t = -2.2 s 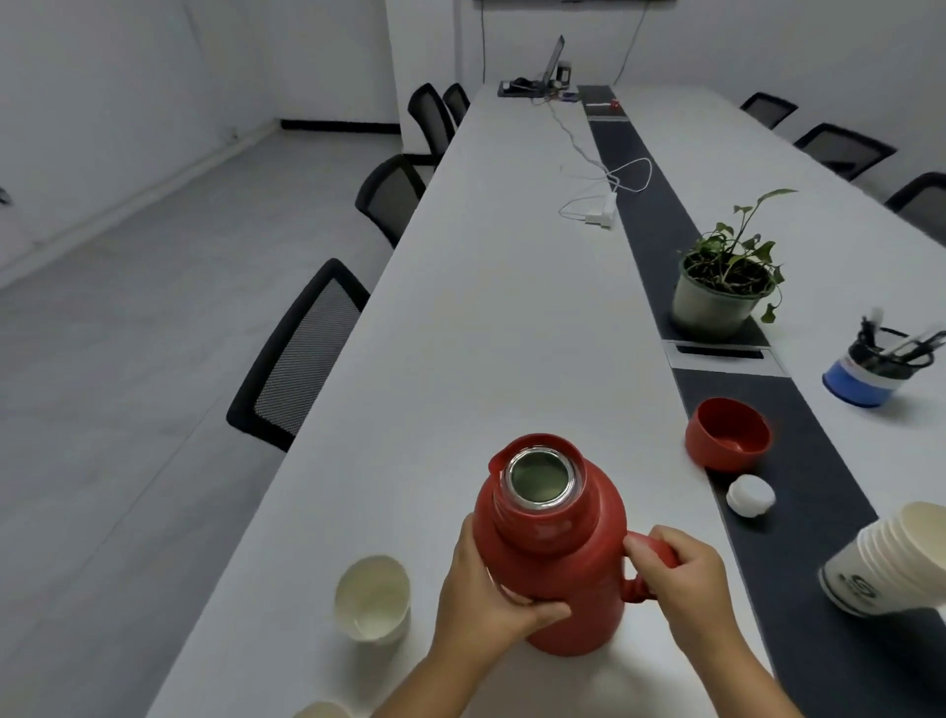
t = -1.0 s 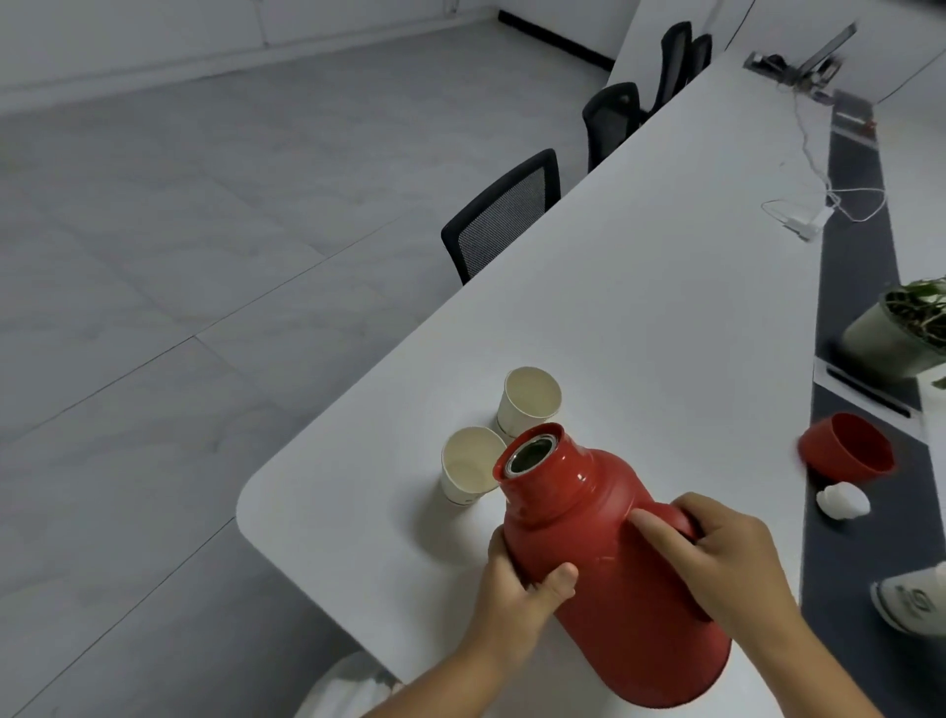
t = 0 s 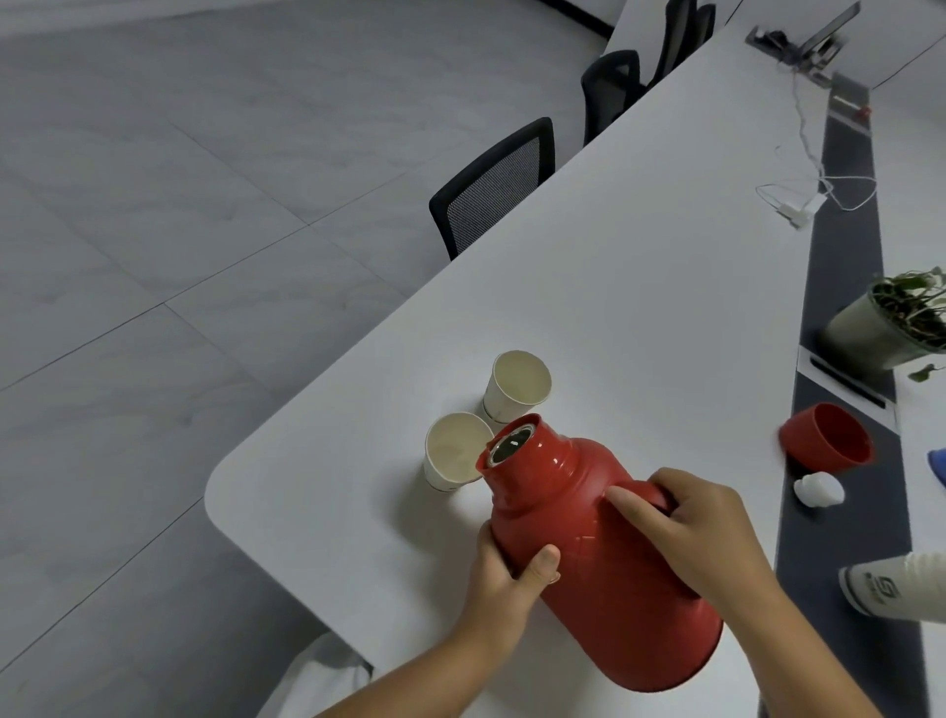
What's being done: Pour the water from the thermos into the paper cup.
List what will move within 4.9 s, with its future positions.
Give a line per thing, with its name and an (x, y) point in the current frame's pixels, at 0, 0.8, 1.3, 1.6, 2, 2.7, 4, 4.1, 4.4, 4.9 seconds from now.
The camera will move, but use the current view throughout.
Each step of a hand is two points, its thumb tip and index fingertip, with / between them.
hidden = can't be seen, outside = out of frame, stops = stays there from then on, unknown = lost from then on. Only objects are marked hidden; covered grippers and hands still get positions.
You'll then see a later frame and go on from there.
red thermos: (602, 554) (600, 551) (599, 553) (600, 552) (598, 548) (596, 548) (663, 436) (673, 419) (690, 379) (698, 369)
left hand: (561, 560)/(534, 512) (560, 560)/(534, 518) (559, 561)/(534, 518) (580, 575)/(533, 515) (549, 551)/(531, 518) (551, 555)/(530, 513) (697, 457)/(676, 384) (710, 436)/(694, 368) (724, 402)/(722, 339) (704, 396)/(704, 353)
right hand: (603, 485)/(655, 520) (599, 485)/(650, 521) (597, 484)/(647, 519) (596, 483)/(643, 515) (592, 482)/(640, 517) (589, 480)/(637, 517) (723, 456)/(740, 492) (721, 444)/(748, 475) (741, 405)/(745, 425) (773, 405)/(773, 402)

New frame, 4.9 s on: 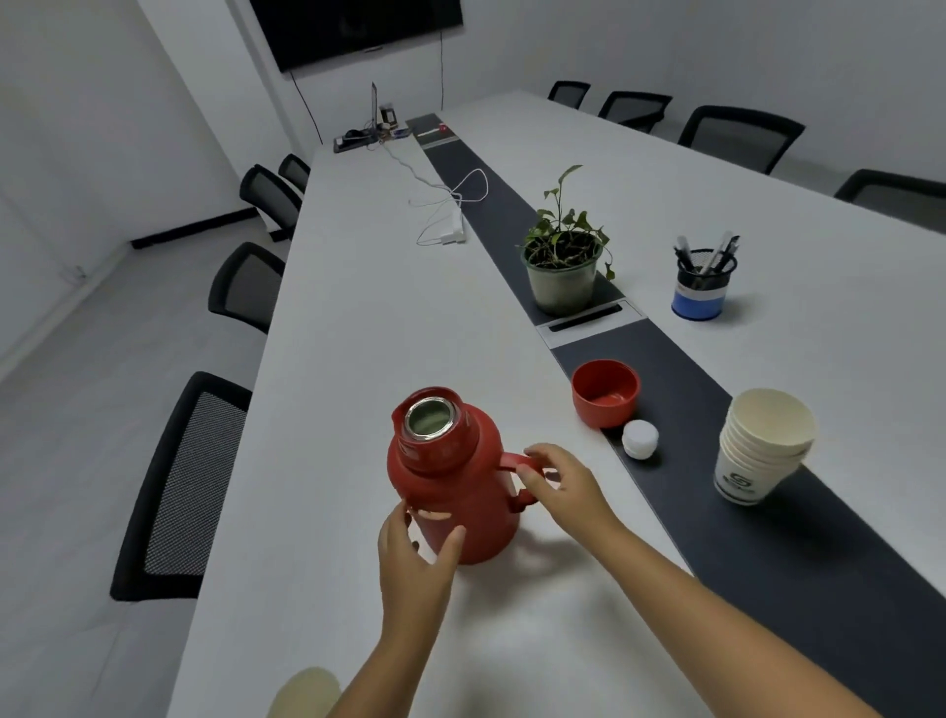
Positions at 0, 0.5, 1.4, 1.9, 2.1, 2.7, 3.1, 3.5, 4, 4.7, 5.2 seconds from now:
stack of paper cups: (761, 446) (761, 446) (759, 439) (773, 451) (776, 460) (774, 465) (763, 453) stops
white paper cup: hidden hidden (806, 399) (844, 398) (877, 385) (866, 394) (916, 360) (781, 598) outside (422, 695) (426, 700)
left hand: (462, 527)/(426, 490) (734, 547)/(693, 499) (843, 453)/(775, 398) (844, 466)/(776, 408) (849, 467)/(786, 407) (845, 472)/(779, 414) (826, 473)/(732, 413) outside/(602, 681) outside outside outside
right hand: (514, 469)/(513, 464) (824, 457)/(823, 415) (821, 434)/(827, 418) (831, 451)/(866, 420) (861, 436)/(894, 400) (841, 450)/(839, 350) (878, 421)/(899, 324) (762, 681)/(747, 560) outside outside/(432, 658) (537, 622)/(527, 587)

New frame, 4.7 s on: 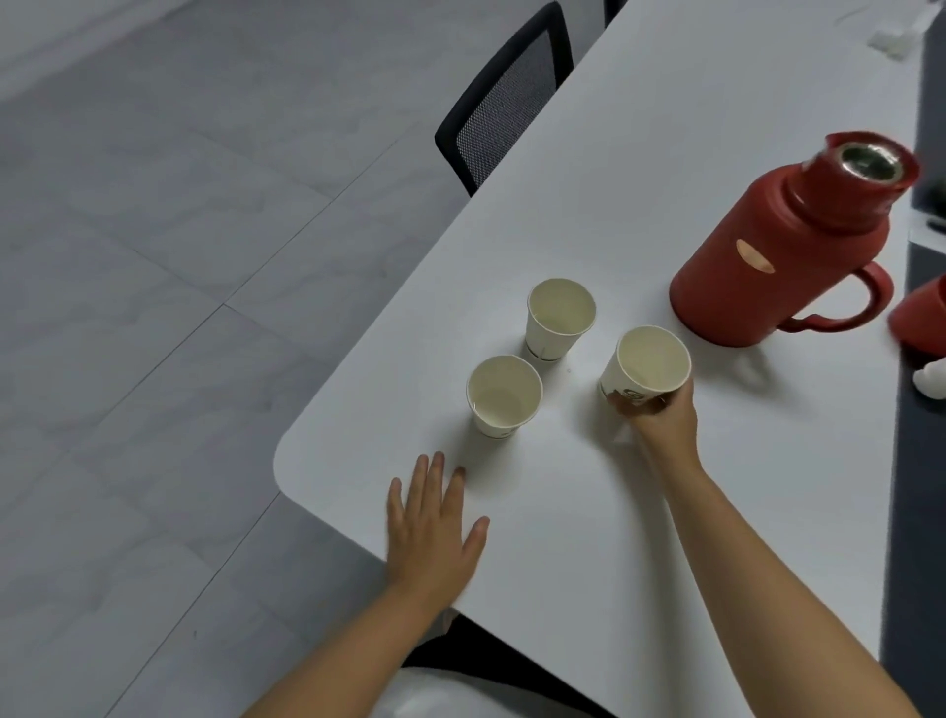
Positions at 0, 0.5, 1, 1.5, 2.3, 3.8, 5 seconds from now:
red thermos: (783, 247) (783, 247) (786, 255) (809, 277) (823, 451) (808, 473) (814, 468)
left hand: (482, 507)/(457, 453) (703, 458)/(686, 412) (793, 290)/(770, 201) (840, 309)/(804, 222) (831, 461)/(733, 377) (741, 439)/(694, 408) (742, 436)/(701, 408)
right hand: (606, 394)/(654, 357) (802, 393)/(817, 367) (829, 313)/(850, 306) (875, 326)/(879, 335) (876, 452)/(919, 478) (823, 409)/(842, 409) (825, 405)/(854, 408)

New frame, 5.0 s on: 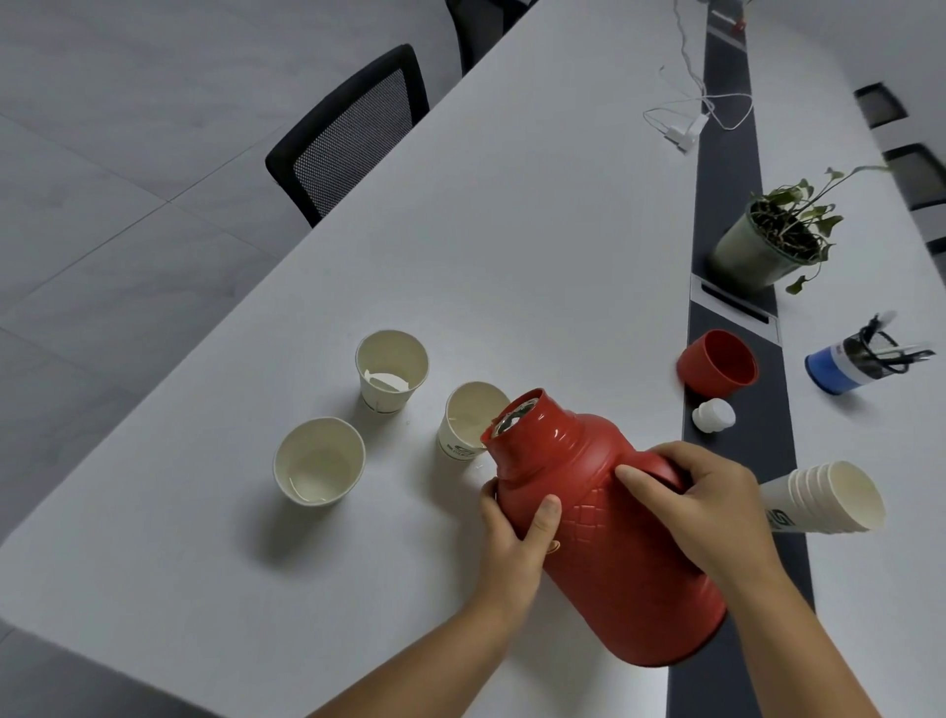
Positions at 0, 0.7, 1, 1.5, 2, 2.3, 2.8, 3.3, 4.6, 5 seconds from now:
red thermos: (603, 529) (604, 527) (607, 526) (603, 506) (643, 420) (632, 354) (624, 312) stops
stack of paper cups: (820, 499) (820, 499) (820, 499) (820, 499) (820, 499) (820, 499) (820, 499) (820, 499) (859, 560) (866, 575)
left hand: (551, 495)/(521, 465) (563, 484)/(521, 463) (561, 487)/(529, 469) (602, 520)/(537, 449) (680, 443)/(619, 339) (665, 378)/(628, 286) (617, 346)/(595, 303) (734, 520)/(728, 475) (880, 606)/(883, 532) (889, 626)/(917, 543)
right hand: (611, 468)/(628, 477) (614, 469)/(633, 479) (617, 467)/(636, 479) (645, 487)/(672, 497) (696, 443)/(714, 468) (669, 385)/(679, 407) (667, 339)/(672, 359) (845, 567)/(850, 561) (875, 586)/(894, 555) (908, 607)/(929, 584)

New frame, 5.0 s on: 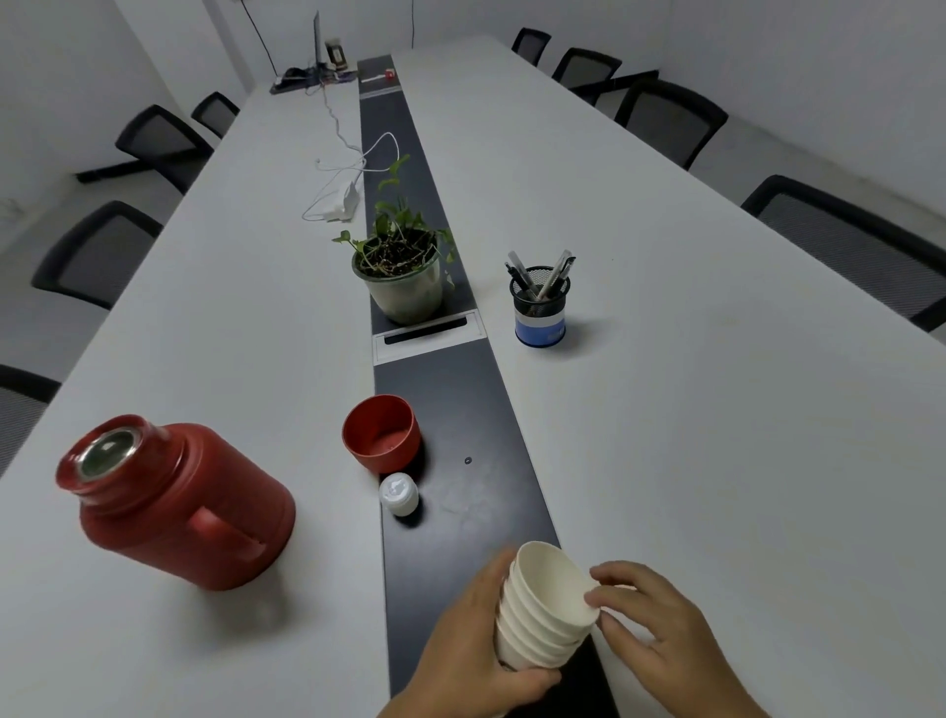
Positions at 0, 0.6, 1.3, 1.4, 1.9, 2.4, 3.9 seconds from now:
red thermos: (185, 503) (185, 503) (185, 503) (185, 503) (185, 503) (185, 503) (130, 693)
stack of paper cups: (544, 607) (491, 573) (462, 557) stops
white paper cup: (556, 586) (599, 531) outside outside outside outside outside
left hand: (567, 678)/(539, 547) (536, 627)/(463, 518) outside/(349, 701) outside outside outside outside
right hand: (598, 617)/(579, 585) (616, 573)/(658, 592) outside outside outside outside (227, 692)/outside

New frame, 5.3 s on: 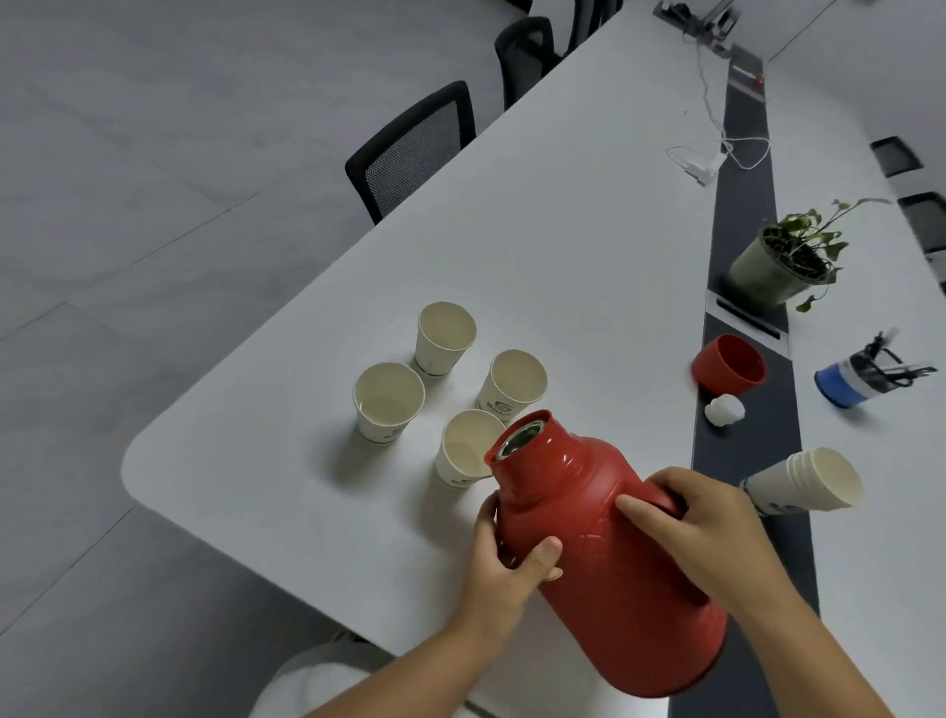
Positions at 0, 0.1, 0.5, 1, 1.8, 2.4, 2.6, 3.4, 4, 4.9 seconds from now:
red thermos: (603, 554) (605, 554) (610, 555) (609, 547) (606, 539) (608, 537) (607, 537) (608, 536) (609, 509) (649, 318)
left hand: (564, 537)/(526, 494) (561, 547)/(530, 496) (555, 541)/(526, 498) (553, 537)/(527, 493) (559, 523)/(527, 488) (562, 533)/(529, 488) (552, 532)/(526, 490) (556, 532)/(527, 490) (642, 575)/(562, 452) (685, 338)/(656, 262)
right hand: (612, 497)/(629, 513) (609, 496)/(620, 500) (607, 490)/(611, 486) (604, 482)/(616, 484) (599, 472)/(607, 470) (596, 470)/(605, 471) (595, 469)/(605, 471) (595, 473)/(607, 474) (668, 526)/(703, 533) (686, 335)/(703, 345)

